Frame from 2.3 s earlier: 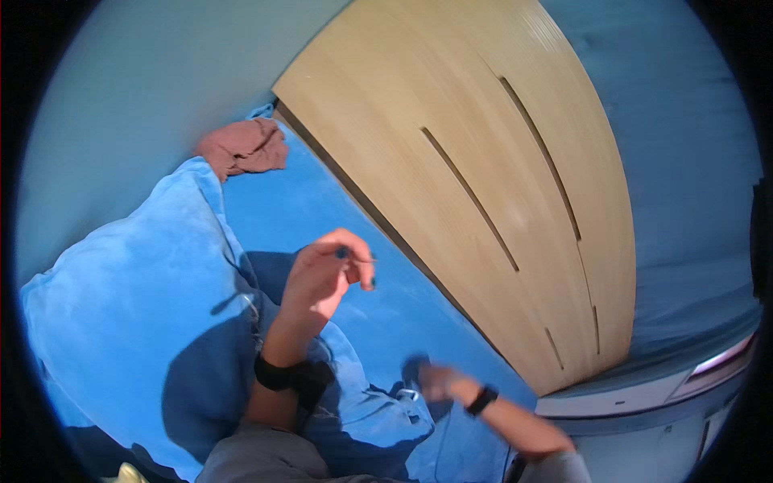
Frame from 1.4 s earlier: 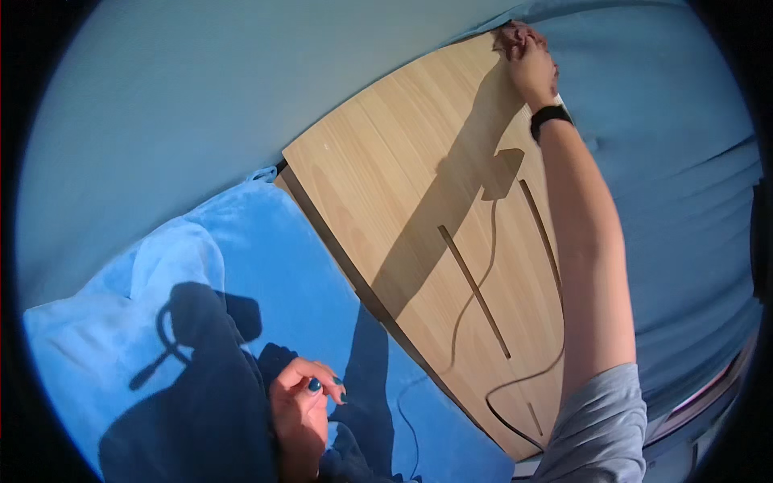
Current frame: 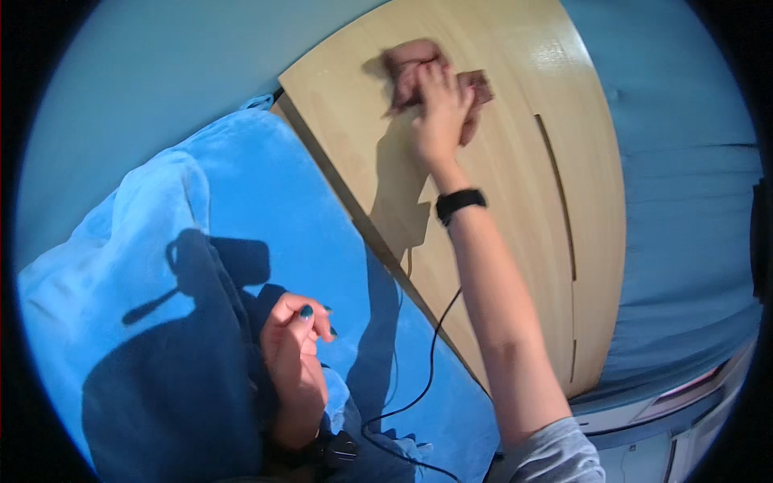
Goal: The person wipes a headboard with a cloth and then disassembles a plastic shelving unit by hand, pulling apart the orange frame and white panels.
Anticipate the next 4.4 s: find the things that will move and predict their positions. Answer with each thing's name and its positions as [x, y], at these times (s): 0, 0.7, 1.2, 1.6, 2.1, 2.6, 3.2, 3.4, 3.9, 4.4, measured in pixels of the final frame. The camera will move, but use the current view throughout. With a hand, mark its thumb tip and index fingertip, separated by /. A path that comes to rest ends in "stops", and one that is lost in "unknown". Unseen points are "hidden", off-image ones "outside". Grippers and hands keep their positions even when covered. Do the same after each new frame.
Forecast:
dusty pink cloth: [420, 75] [473, 110] [552, 110] [501, 230] [479, 232] [390, 156] [385, 178] [423, 240] stops
left hand: [303, 316]/[319, 316] [284, 314]/[302, 313] [265, 278]/[278, 274] [244, 187]/[250, 186] [285, 149]/[291, 154] [296, 165]/[297, 168] [287, 154]/[289, 157] [286, 151]/[286, 156] [289, 156]/[289, 159] [291, 160]/[290, 163]
right hand: [423, 114]/[421, 72] [506, 127]/[490, 101] [577, 165]/[564, 127] [491, 248]/[506, 229] [467, 259]/[482, 235] [379, 178]/[400, 153] [399, 201]/[398, 180] [423, 255]/[429, 237] [412, 246]/[432, 237] [410, 243]/[429, 242]

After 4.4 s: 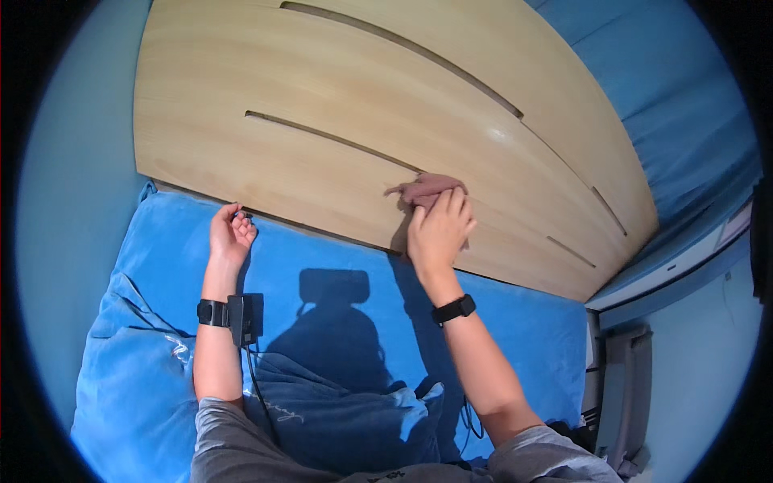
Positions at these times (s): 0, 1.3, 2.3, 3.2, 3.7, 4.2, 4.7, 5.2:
dusty pink cloth: [431, 188] [300, 229] [314, 206] [420, 248] [402, 245] [373, 252] [404, 319] [366, 300]
left hand: [235, 204]/[235, 209] [247, 210]/[251, 214] [254, 214]/[257, 218] [256, 213]/[260, 217] [259, 217]/[264, 221] [307, 212]/[329, 205] [390, 303]/[389, 298] [359, 237]/[376, 243]
right hand: [423, 208]/[446, 193] [256, 156]/[257, 121] [339, 169]/[340, 146] [460, 225]/[460, 205] [428, 222]/[423, 195] [448, 233]/[415, 212] [473, 267]/[454, 290] [381, 275]/[385, 260]

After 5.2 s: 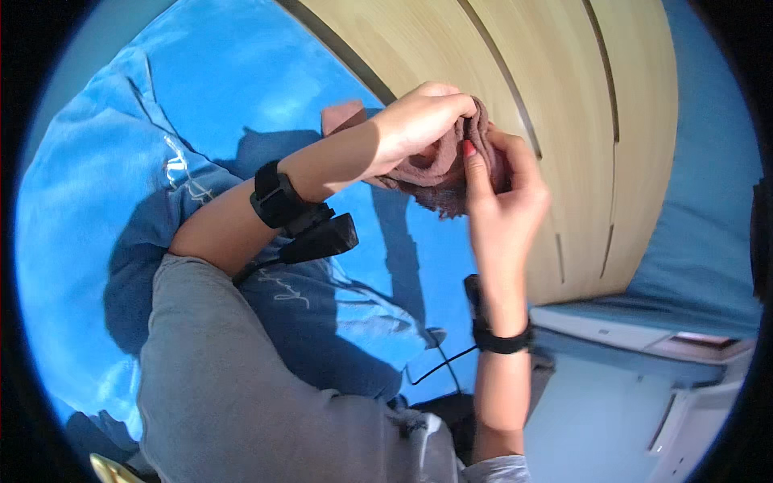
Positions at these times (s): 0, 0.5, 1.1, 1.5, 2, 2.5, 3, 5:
dusty pink cloth: [437, 169] [443, 102] [416, 48] [402, 49] [389, 29] [419, 60] [444, 124] [601, 172]
left hand: [468, 110]/[473, 125] [425, 43]/[437, 41] [392, 51]/[393, 51] [387, 60]/[393, 62] [383, 59]/[389, 62] [391, 55]/[392, 56] [390, 66]/[387, 78] [362, 91]/[373, 96]
right hand: [478, 153]/[488, 142] [493, 48]/[501, 31] [439, 4]/outside [419, 1]/outside outside [450, 27]/[458, 6] [503, 103]/[505, 68] [622, 122]/[613, 86]

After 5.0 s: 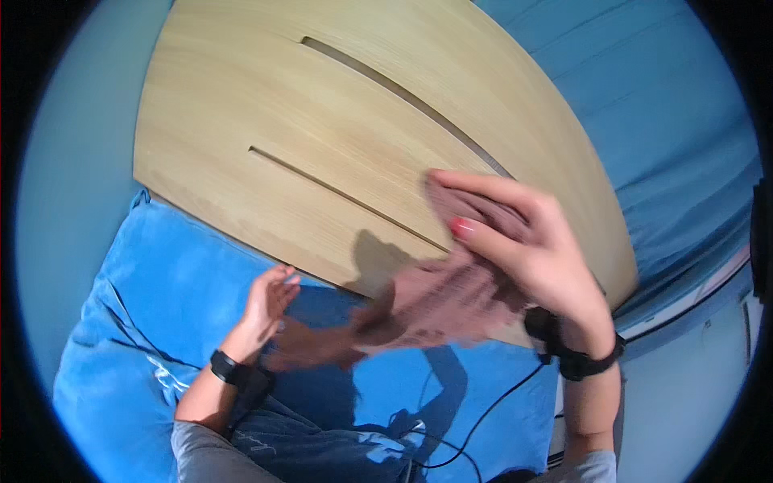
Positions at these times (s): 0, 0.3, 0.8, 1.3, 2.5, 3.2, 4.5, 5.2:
dusty pink cloth: [437, 290] [481, 330] [441, 254] [453, 256] [429, 257] [363, 208] [280, 167] [373, 206]
right hand: [437, 217]/[419, 176] [498, 288]/[494, 259] [509, 197]/[514, 185] [519, 191]/[525, 186] [484, 175]/[487, 169] [442, 132]/[439, 119] [324, 55]/[322, 44] [458, 148]/[456, 134]

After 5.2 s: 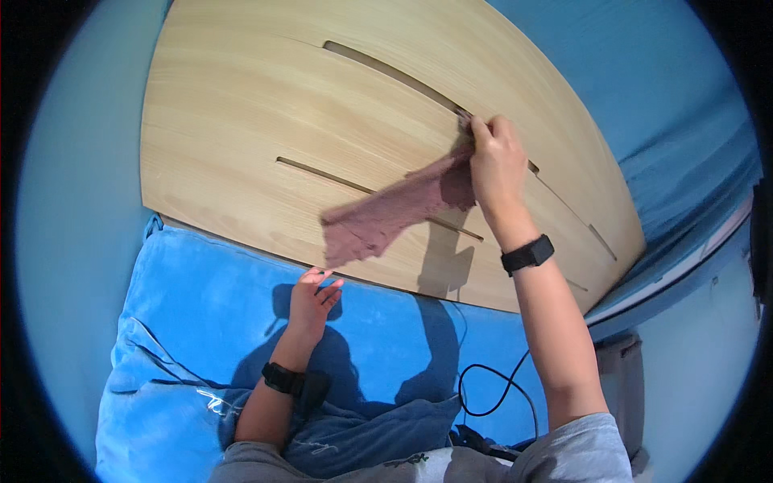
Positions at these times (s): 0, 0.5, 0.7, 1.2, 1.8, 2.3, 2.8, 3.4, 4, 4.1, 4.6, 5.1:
dusty pink cloth: [405, 203] [510, 229] [486, 244] [464, 252] [451, 230] [474, 237] [476, 237] [429, 239] [310, 172] [359, 212] [429, 97] [374, 173]
right hand: [480, 140]/[476, 128] [551, 185]/[552, 171] [539, 186]/[541, 175] [517, 176]/[517, 169] [528, 181]/[531, 160] [524, 180]/[527, 171] [534, 173]/[540, 172] [436, 121]/[440, 110] [416, 137]/[407, 116] [462, 152]/[460, 129] outside [323, 93]/[293, 69]

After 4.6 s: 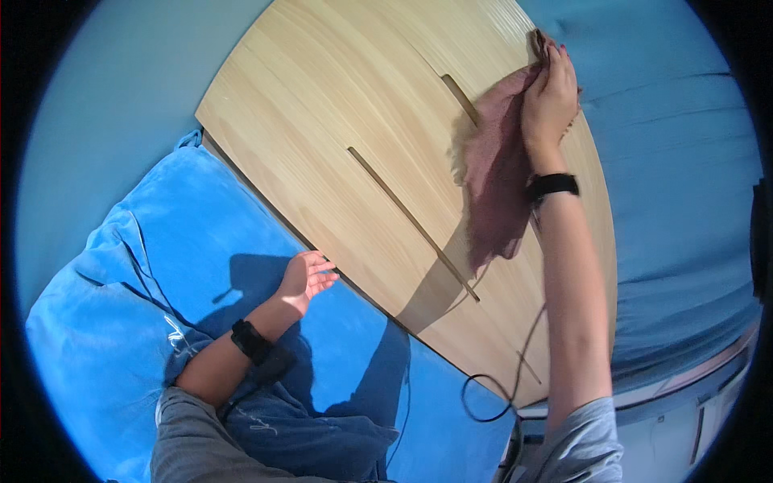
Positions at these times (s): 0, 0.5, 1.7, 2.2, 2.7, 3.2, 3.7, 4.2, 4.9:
dusty pink cloth: [498, 163] [426, 204] [529, 303] [427, 168] [517, 248] [376, 142] [482, 310] [328, 149] [452, 336]
left hand: [319, 259]/[322, 254] [315, 259]/[320, 256] [316, 262]/[317, 255] [314, 264]/[317, 257] [318, 264]/[320, 259] [309, 259]/[320, 261] [307, 254]/[320, 257] [274, 235]/[287, 235] [279, 236]/[293, 236]
right hand: [549, 65]/[561, 50] [417, 114]/[404, 79] [504, 284]/[511, 257] [421, 128]/[405, 95] [490, 262]/[469, 244] [335, 179]/[322, 146] [461, 328]/[440, 309] [297, 175]/[277, 146] [440, 353]/[423, 338]

